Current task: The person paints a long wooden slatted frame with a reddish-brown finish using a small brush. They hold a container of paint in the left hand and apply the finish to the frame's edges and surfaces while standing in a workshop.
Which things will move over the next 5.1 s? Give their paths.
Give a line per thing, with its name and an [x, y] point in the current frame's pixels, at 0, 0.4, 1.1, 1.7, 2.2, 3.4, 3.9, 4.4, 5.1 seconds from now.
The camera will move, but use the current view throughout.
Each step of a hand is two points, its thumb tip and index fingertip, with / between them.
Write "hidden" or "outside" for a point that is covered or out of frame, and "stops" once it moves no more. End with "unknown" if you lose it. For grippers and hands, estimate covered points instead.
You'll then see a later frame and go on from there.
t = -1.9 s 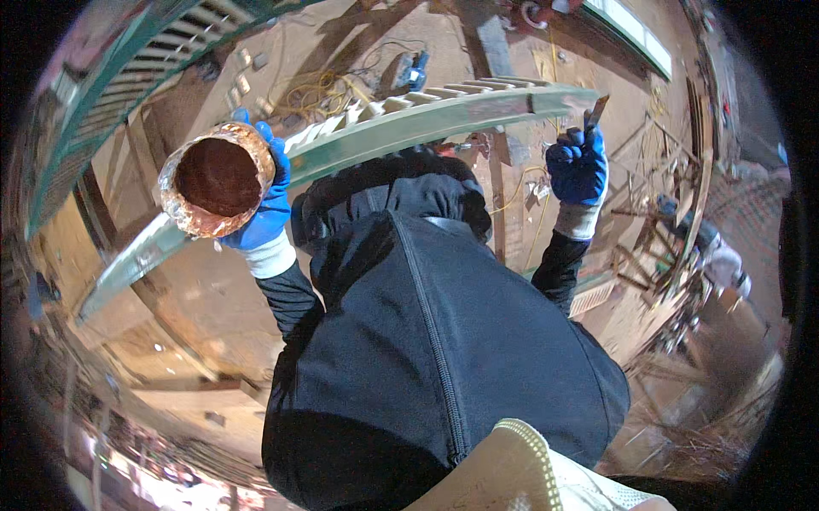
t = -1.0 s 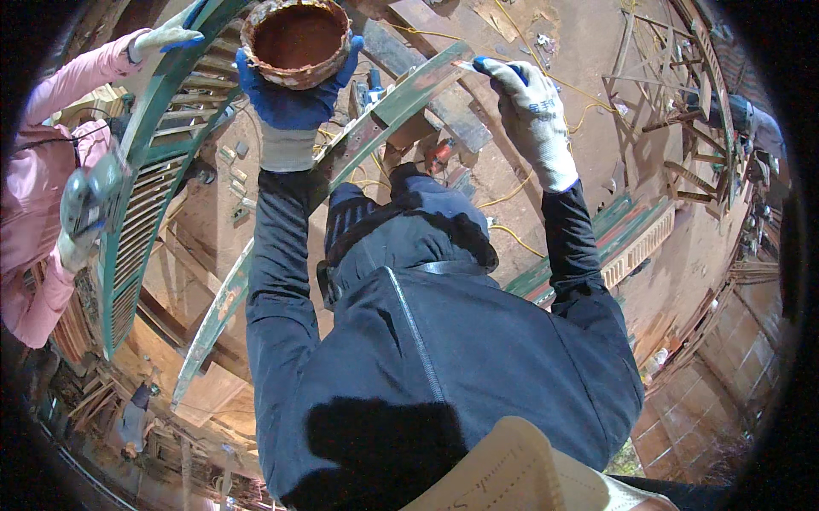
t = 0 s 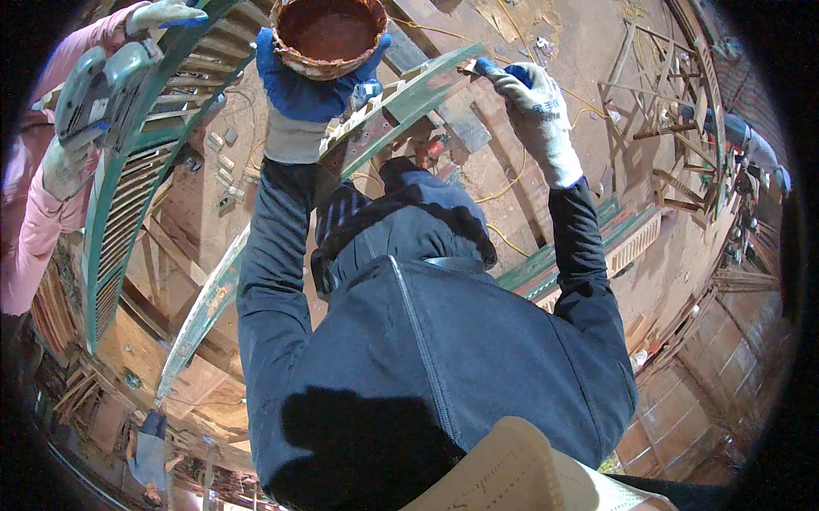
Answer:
round pot of reddish-brown finish: [328, 33] [336, 32] [338, 32] [342, 31] [345, 30] [351, 32] [315, 26] [313, 15] [218, 58]
small flat applicator blade: [471, 68] [483, 64] [478, 63] [487, 49] [477, 66] [491, 62] [550, 136] [515, 155] [406, 12]
right hand: [509, 89]/[495, 76] [523, 75]/[505, 63] [519, 70]/[499, 60] [532, 59]/[516, 52] [521, 80]/[490, 65] [526, 82]/[512, 67] [539, 144]/[535, 145] [509, 165]/[509, 163] [432, 30]/[423, 9]

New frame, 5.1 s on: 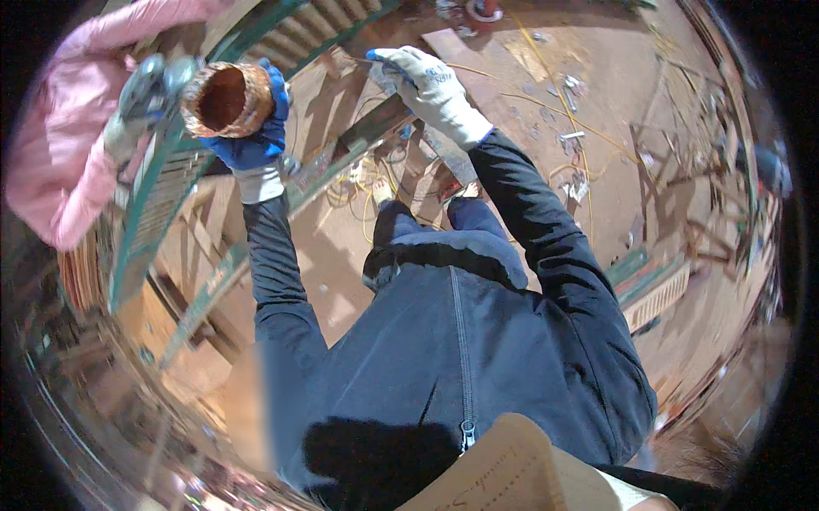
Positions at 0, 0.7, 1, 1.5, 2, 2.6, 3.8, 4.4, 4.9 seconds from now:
round pot of reddish-brown finish: [227, 100] [269, 216] [272, 129] [293, 107] [290, 104] [290, 109] [302, 113] [298, 117] [298, 119]
small flat applicator blade: [362, 59] [362, 68] [399, 58] [427, 87] [412, 67] [420, 96] [436, 87] [416, 99] [422, 96]
left hand: [196, 119]/[244, 69] [248, 241]/[272, 171] [233, 164]/[274, 99] [251, 145]/[293, 89] [243, 137]/[263, 95] [241, 142]/[260, 99] [243, 137]/[262, 96] [239, 141]/[261, 96] [236, 141]/[255, 96]
right hand: [387, 72]/[375, 55] [377, 72]/[364, 59] [421, 61]/[409, 54] [428, 71]/[423, 66] [430, 58]/[414, 47] [450, 92]/[426, 79] [461, 80]/[442, 69] [445, 87]/[423, 80] [452, 85]/[427, 81]

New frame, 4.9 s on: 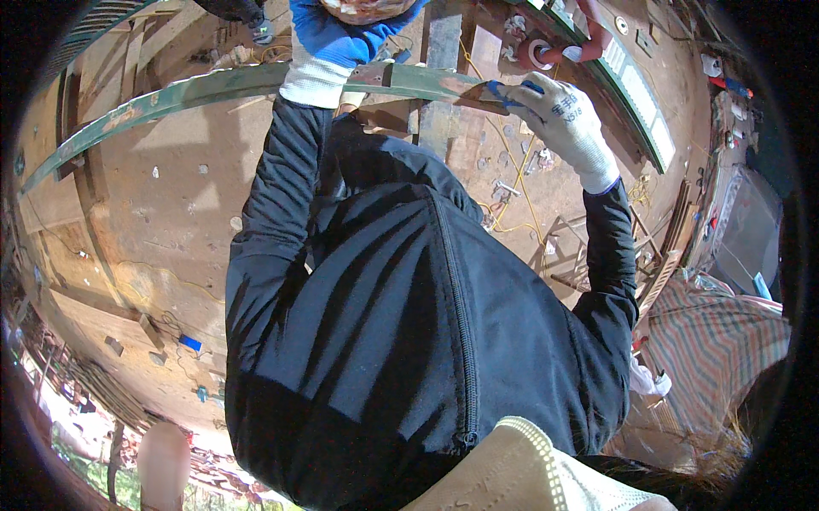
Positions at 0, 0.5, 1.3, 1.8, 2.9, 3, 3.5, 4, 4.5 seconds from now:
round pot of reddish-brown finish: [367, 6] [365, 7] [364, 5] [361, 7] [355, 3] stops
small flat applicator blade: [479, 92] [480, 89] [475, 85] [475, 84] [486, 92] [486, 86] [487, 93] [504, 96] [479, 90]
right hand: [511, 109]/[498, 87] [510, 105]/[501, 80] [509, 94]/[493, 74] [503, 94]/[492, 72] [510, 99]/[499, 77] [507, 93]/[498, 75] [517, 107]/[510, 87] [531, 109]/[522, 88] [503, 102]/[493, 83]

